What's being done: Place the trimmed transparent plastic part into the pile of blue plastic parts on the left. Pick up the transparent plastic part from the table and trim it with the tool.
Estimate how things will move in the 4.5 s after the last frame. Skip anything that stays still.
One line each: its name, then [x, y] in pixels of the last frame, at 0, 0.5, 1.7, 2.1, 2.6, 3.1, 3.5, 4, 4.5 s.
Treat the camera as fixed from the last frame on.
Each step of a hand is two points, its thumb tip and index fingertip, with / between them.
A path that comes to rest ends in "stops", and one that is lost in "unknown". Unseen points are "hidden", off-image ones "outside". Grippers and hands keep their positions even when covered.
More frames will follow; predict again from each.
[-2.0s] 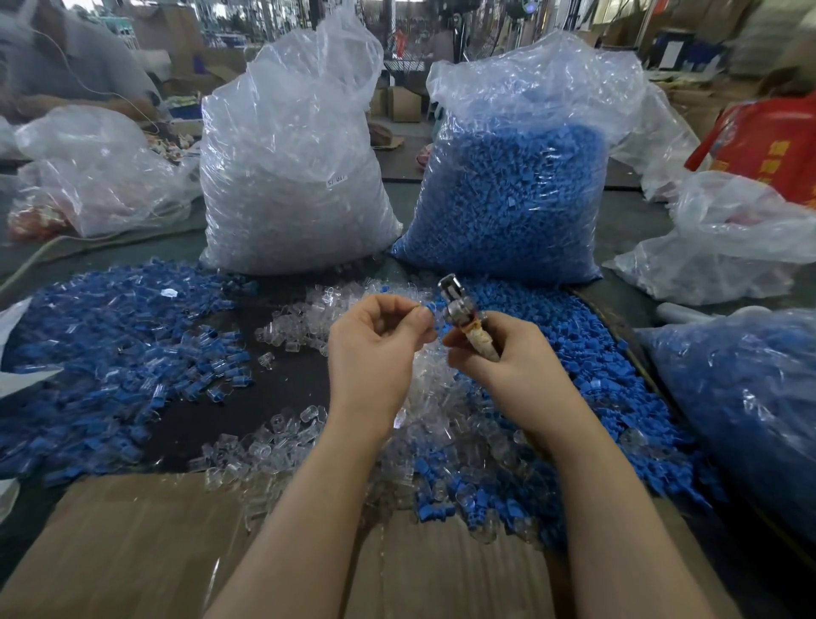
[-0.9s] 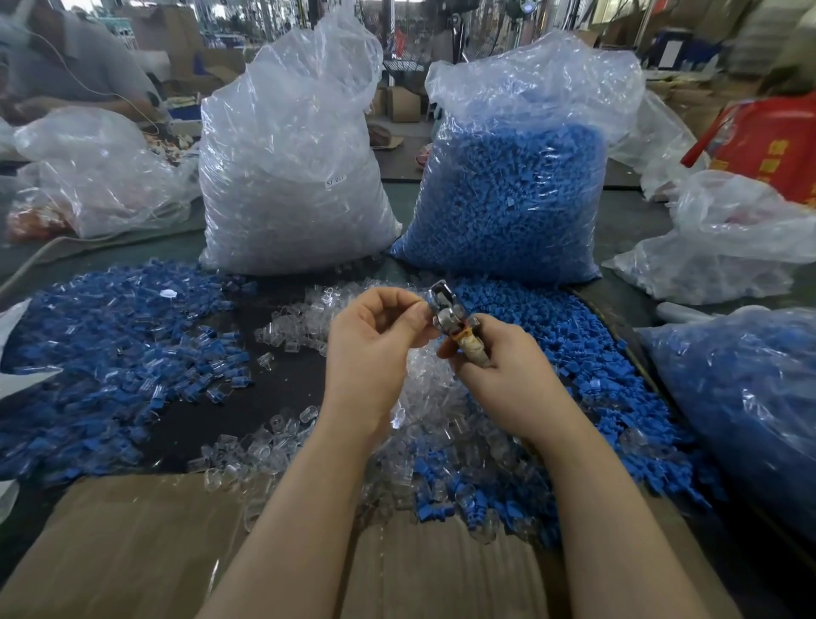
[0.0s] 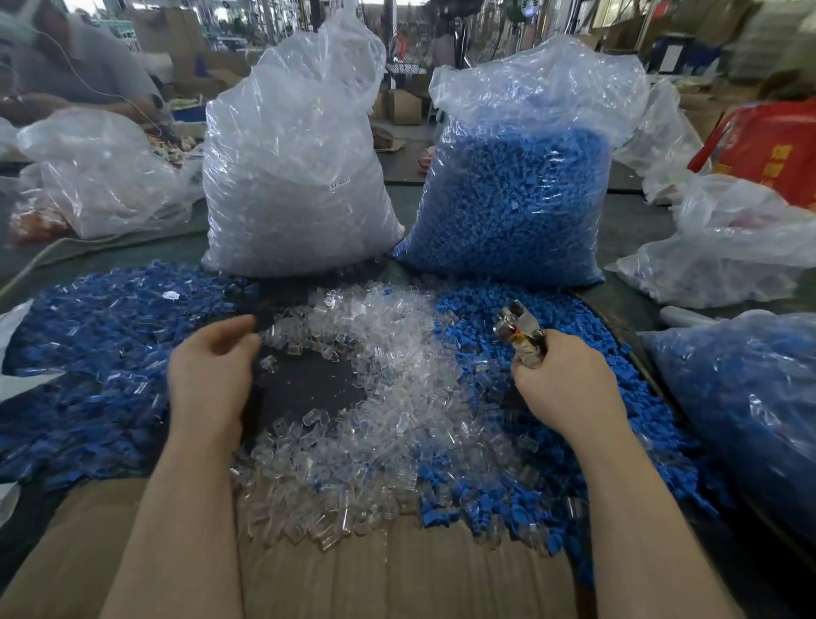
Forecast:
metal pliers with taped handle: [522, 334] [517, 347] [517, 325] [507, 316] [513, 362] [510, 363] [518, 304] [484, 303] [478, 298]
small transparent plastic part: hidden hidden [417, 333] [435, 332] [428, 329] [432, 329] [438, 327] [439, 323] [444, 320]
left hand: [246, 338]/[243, 316] [302, 359]/[305, 354] [415, 333]/[404, 327] [432, 338]/[425, 330] [429, 338]/[420, 329] [432, 340]/[423, 332] [438, 337]/[429, 331] [434, 330]/[431, 321] [443, 329]/[446, 316]
right hand: [520, 356]/[533, 369] [523, 373]/[533, 380] [505, 345]/[517, 366] [490, 339]/[500, 354] [524, 390]/[535, 390] [524, 392]/[531, 390] [480, 331]/[496, 328] [455, 332]/[453, 321] [452, 326]/[456, 322]

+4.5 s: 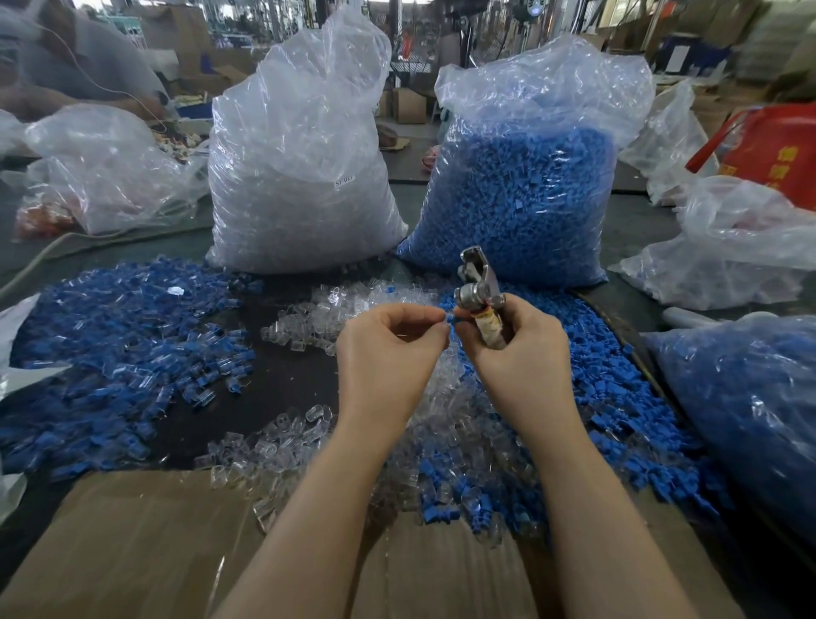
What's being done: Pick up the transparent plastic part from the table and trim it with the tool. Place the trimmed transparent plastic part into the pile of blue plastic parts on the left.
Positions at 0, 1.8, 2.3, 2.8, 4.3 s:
metal pliers with taped handle: [482, 296] [463, 327] [537, 325] [518, 360] [498, 290]
left hand: [446, 326]/[450, 313] [426, 316]/[426, 308] unknown
right hand: [455, 324]/[459, 320] [461, 353]/[456, 356] [530, 346]/[544, 365] [528, 391]/[536, 391] [459, 323]/[470, 310]

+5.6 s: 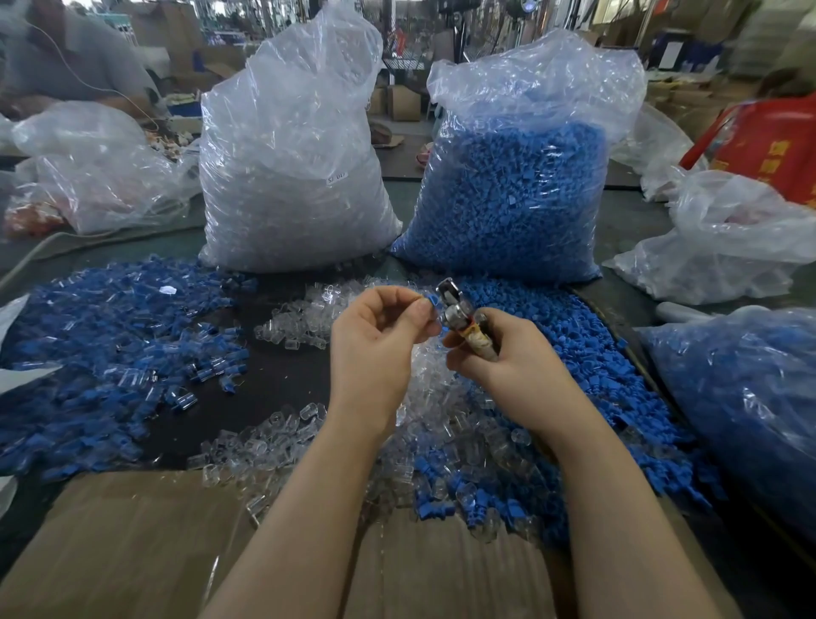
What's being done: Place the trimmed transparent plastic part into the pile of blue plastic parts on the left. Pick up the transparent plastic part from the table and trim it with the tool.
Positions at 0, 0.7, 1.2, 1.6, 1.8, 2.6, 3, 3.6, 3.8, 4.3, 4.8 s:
metal pliers with taped handle: [464, 318] [459, 323] [479, 317] [515, 330] [518, 338] [504, 355] [514, 333] [507, 299] [508, 283] [490, 286] [481, 286]
small transparent plastic part: [432, 301] [433, 302] [323, 294] hidden hidden hidden hidden hidden hidden hidden hidden
small transparent plastic part: hidden hidden hidden hidden hidden hidden [363, 349] [438, 319] [429, 311] [446, 314] [444, 307]
left hand: [424, 306]/[426, 305] [425, 308]/[428, 305] [325, 303]/[323, 301] [176, 359]/[183, 342] [229, 325]/[228, 314] [356, 376]/[341, 368] [361, 350]/[366, 340] [447, 324]/[428, 328] [432, 311]/[423, 316] [443, 318]/[438, 314] [446, 314]/[446, 309]
right hand: [448, 351]/[453, 347] [460, 355]/[450, 354] [473, 342]/[475, 347] [516, 349]/[530, 362] [521, 362]/[533, 370] [518, 383]/[525, 381] [517, 358]/[528, 359] [487, 319]/[489, 323] [473, 307]/[476, 309] [457, 305]/[468, 312] [455, 309]/[455, 316]

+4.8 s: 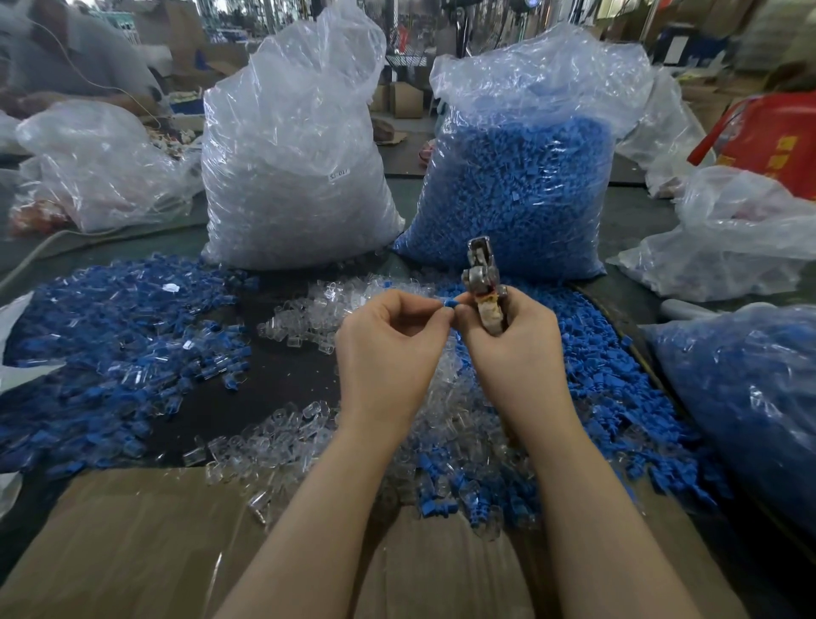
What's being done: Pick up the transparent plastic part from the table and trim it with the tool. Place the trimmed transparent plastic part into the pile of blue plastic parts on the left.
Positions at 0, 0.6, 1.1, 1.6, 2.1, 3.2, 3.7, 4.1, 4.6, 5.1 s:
metal pliers with taped handle: [485, 283] [467, 313] [462, 316] [481, 308] [483, 316] [547, 314] [519, 337] [517, 310] [511, 284] [494, 276]
small transparent plastic part: [447, 304] [437, 298] [435, 295] [317, 292] hidden hidden hidden hidden hidden hidden
small transparent plastic part: hidden hidden hidden hidden hidden hidden hidden [345, 346] [417, 315] [433, 318]
left hand: [449, 312]/[450, 306] [429, 302]/[430, 302] [430, 303]/[431, 301] [317, 301]/[321, 299] [239, 304]/[246, 304] [316, 358]/[294, 316] [344, 375]/[342, 340] [348, 348]/[342, 330] [416, 315]/[413, 311] [436, 326]/[424, 317]
right hand: [458, 306]/[459, 313] [449, 340]/[456, 339] [459, 342]/[454, 346] [467, 329]/[477, 335] [474, 335]/[484, 340] [556, 365]/[590, 352] [540, 376]/[552, 371] [521, 347]/[528, 345] [496, 325]/[480, 321] [463, 320]/[463, 318]

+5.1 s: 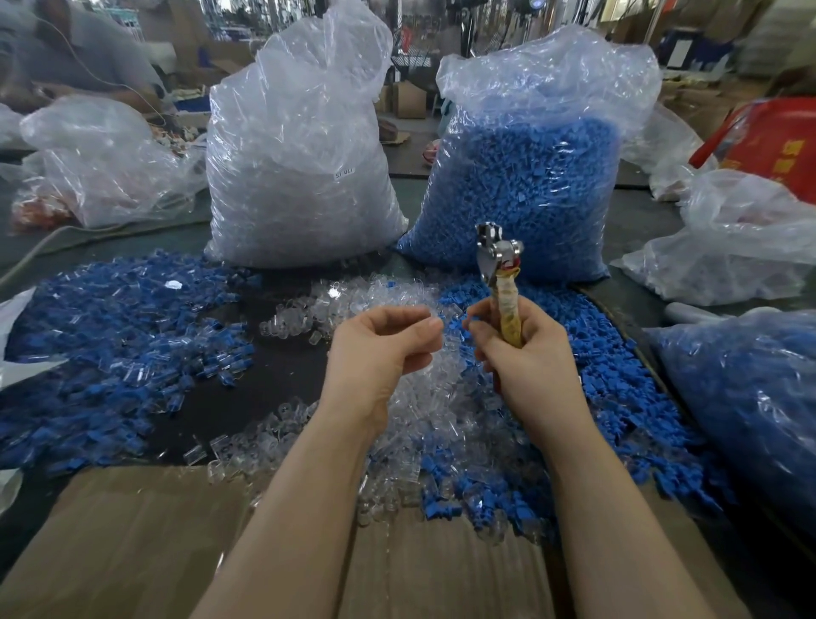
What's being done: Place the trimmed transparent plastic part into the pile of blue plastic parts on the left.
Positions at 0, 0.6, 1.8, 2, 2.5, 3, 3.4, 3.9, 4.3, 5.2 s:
metal pliers with taped handle: [501, 277] [496, 277] [471, 277] [466, 278] [458, 283] [460, 312] [467, 285] [462, 298] [452, 318] [450, 322]
small transparent plastic part: [439, 318] [455, 318] [442, 317] [447, 318] [447, 317] [421, 298] [444, 318] [434, 311] [417, 295] [418, 292]
left hand: [442, 326]/[430, 317] [450, 330]/[457, 316] [437, 329]/[439, 319] [441, 331]/[444, 319] [446, 326]/[441, 320] [418, 306]/[416, 297] [438, 323]/[437, 317] [427, 318]/[428, 310] [412, 301]/[413, 293] [415, 301]/[416, 293]
right hand: [469, 321]/[469, 318] [463, 313]/[463, 320] [451, 322]/[457, 317] [450, 320]/[460, 318] [454, 331]/[457, 317] [457, 360]/[455, 346] [449, 324]/[457, 331] [449, 340]/[457, 339] [444, 364]/[456, 357] [464, 378]/[447, 359]

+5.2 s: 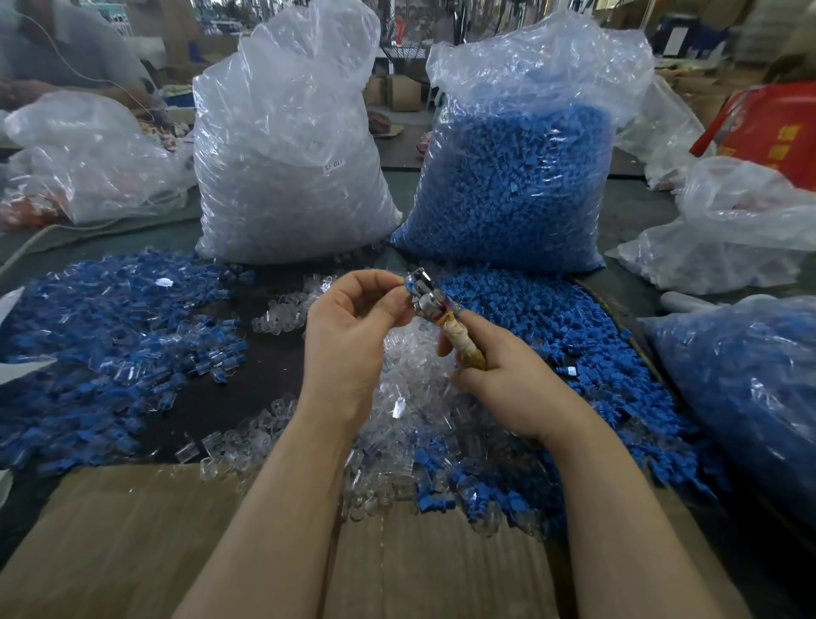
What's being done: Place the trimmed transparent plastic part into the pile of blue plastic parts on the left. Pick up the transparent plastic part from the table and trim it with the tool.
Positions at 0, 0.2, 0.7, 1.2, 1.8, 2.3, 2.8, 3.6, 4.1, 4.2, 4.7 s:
metal pliers with taped handle: [442, 315] [441, 316] [472, 303] [527, 310] [519, 335] [518, 300] [522, 273] [489, 268] [475, 272] [476, 272] [469, 274]
small transparent plastic part: [409, 286] [409, 287] [311, 287] hidden hidden hidden hidden hidden hidden hidden hidden
small transparent plastic part: hidden hidden hidden hidden hidden hidden [393, 323] [425, 310] [438, 309] stops
left hand: [406, 295]/[407, 286] [404, 296]/[407, 287] [308, 298]/[311, 292] [171, 329]/[169, 323] [335, 361]/[344, 343] [355, 369]/[351, 354] [401, 334]/[380, 321] [425, 318]/[419, 307] [439, 319]/[433, 315] stops
right hand: [458, 371]/[440, 353] [460, 372]/[444, 359] [473, 331]/[471, 316] [536, 352]/[547, 355] [540, 375]/[552, 375] [511, 328]/[526, 339] [486, 306]/[487, 314] [456, 304]/[459, 315] [449, 304]/[457, 319] stops

